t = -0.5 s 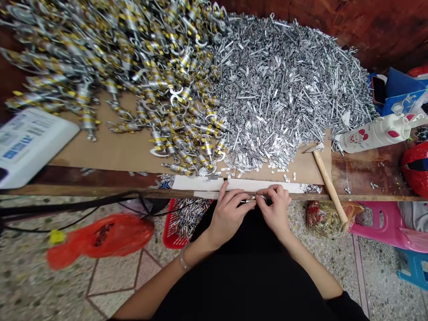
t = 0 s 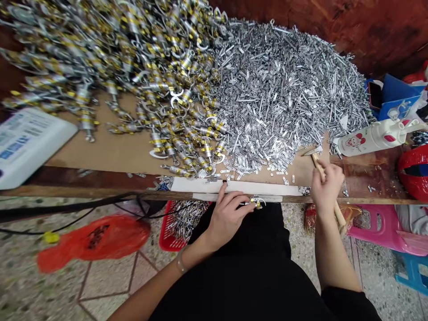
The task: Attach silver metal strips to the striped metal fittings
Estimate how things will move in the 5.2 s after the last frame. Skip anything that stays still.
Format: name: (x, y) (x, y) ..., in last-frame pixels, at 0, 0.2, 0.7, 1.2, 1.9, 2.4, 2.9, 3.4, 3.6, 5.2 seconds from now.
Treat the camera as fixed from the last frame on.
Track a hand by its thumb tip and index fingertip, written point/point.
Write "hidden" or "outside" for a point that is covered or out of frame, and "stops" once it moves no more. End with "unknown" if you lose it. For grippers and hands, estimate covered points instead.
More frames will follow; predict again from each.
small hammer with wooden handle: (328, 187) (328, 187) (328, 187) (305, 213) (331, 194) (330, 190) stops
right hand: (313, 172)/(312, 163) (266, 200)/(252, 194) (288, 180)/(282, 173) (283, 198)/(279, 190) (318, 171)/(319, 165) (280, 172)/(278, 174) (263, 210)/(264, 204) (264, 205)/(260, 204) (261, 206)/(259, 208) (270, 182)/(265, 186)

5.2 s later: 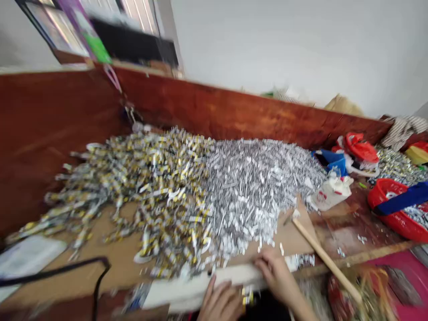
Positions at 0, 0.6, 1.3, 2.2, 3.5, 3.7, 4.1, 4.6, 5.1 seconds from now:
small hammer with wooden handle: (325, 256) (325, 256) (309, 284) (321, 246) (313, 243) stops
yellow-striped metal fitting: (246, 295) (247, 295) (251, 296) (251, 295) (246, 290) (245, 290) (248, 304) (252, 295) (247, 298)
right hand: (259, 257)/(255, 264) (251, 284)/(247, 290) (284, 253)/(281, 252) (297, 220)/(299, 218) (251, 297)/(249, 289) (255, 286)/(253, 285) (253, 295)/(252, 302) (257, 245)/(259, 242) (247, 289)/(245, 297)

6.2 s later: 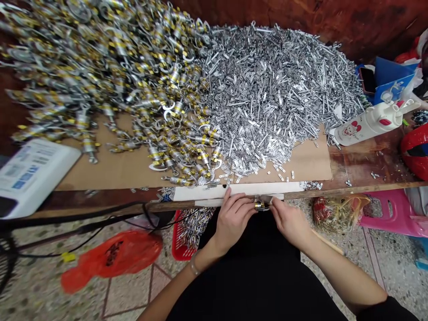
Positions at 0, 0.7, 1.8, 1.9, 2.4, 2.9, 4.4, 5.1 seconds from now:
small hammer with wooden handle: (301, 226) (336, 178) stops
thin silver metal strip: hidden hidden (260, 177) (257, 192) (262, 199) (258, 201) hidden hidden
left hand: (255, 208)/(257, 207) (212, 159)/(216, 154) (247, 203)/(251, 198) (247, 204)/(251, 191) (249, 200)/(250, 200) (253, 203)/(254, 205) (253, 207)/(257, 206) (253, 207)/(257, 207)
right hand: (274, 206)/(269, 202) (315, 156)/(318, 150) (266, 175)/(263, 178) (262, 193)/(257, 195) (265, 203)/(261, 204) (262, 202)/(255, 197) (258, 197)/(257, 202) (260, 181)/(258, 185)

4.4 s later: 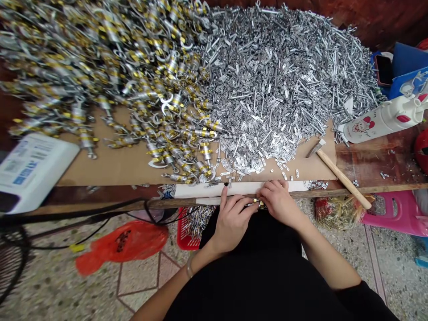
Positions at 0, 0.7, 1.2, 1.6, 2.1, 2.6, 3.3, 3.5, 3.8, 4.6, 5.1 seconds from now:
small hammer with wooden handle: (342, 177) (342, 177) (342, 177) (342, 177) (342, 177) (333, 176) (300, 222) (299, 221) (340, 182) (331, 179) (331, 179)
small silver metal strip: hidden (263, 181) (262, 196) (264, 199) hidden hidden hidden hidden hidden hidden hidden
left hand: (255, 207)/(259, 205) (255, 207)/(259, 206) (254, 207)/(260, 206) (253, 206)/(260, 206) (252, 206)/(260, 206) (252, 206)/(259, 206) (251, 206)/(259, 205) (252, 206)/(259, 204) (253, 206)/(259, 206) (248, 206)/(251, 198) (249, 204)/(253, 206)
right hand: (260, 195)/(259, 200) (263, 179)/(261, 184) (268, 197)/(264, 200) (269, 199)/(265, 202) (270, 191)/(272, 192) (321, 161)/(321, 162) (274, 209)/(267, 198) (272, 208)/(266, 198) (324, 156)/(326, 147) (259, 203)/(255, 203) (264, 204)/(260, 205)

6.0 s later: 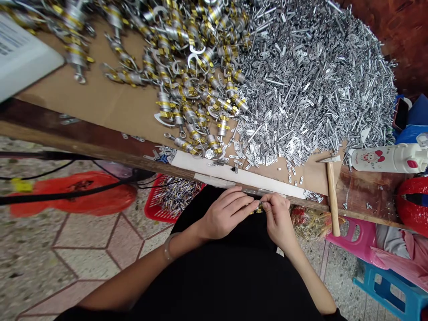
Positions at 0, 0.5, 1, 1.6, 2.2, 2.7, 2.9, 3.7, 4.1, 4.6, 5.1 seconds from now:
yellow-striped metal fitting: (259, 208) (258, 204) (259, 201) (258, 201) (257, 200) (256, 199) (255, 207) (254, 197) stops
left hand: (246, 209)/(260, 205) (248, 204)/(258, 202) (249, 201)/(257, 197) (249, 203)/(256, 199) (247, 202)/(255, 198) (251, 202)/(257, 199) (247, 207)/(255, 205) (243, 200)/(252, 199) (246, 196)/(254, 197) (248, 199)/(254, 198) (249, 198)/(254, 198)
right hand: (265, 201)/(260, 206) (264, 201)/(260, 204) (264, 195)/(262, 196) (264, 198)/(263, 194) (262, 199)/(258, 202) (262, 194)/(263, 202) (260, 198)/(263, 209) (262, 192)/(259, 195) (261, 190)/(255, 194) (261, 188)/(257, 187) (270, 172)/(267, 174)

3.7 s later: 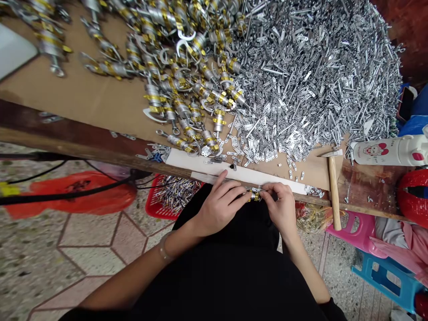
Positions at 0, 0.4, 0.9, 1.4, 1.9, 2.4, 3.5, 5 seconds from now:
small hammer with wooden handle: (334, 191) (334, 191) (334, 191) (334, 191) (334, 191) (334, 191) (301, 222) (340, 192)
small silver metal strip: hidden hidden hidden (268, 168) (269, 183) (257, 189) hidden hidden
right hand: (263, 189)/(260, 192) (261, 187)/(255, 192) (261, 185)/(257, 184) (271, 169)/(267, 171) (268, 187)/(266, 179) (259, 191)/(259, 191) (284, 211)/(278, 195) (275, 153)/(277, 152)

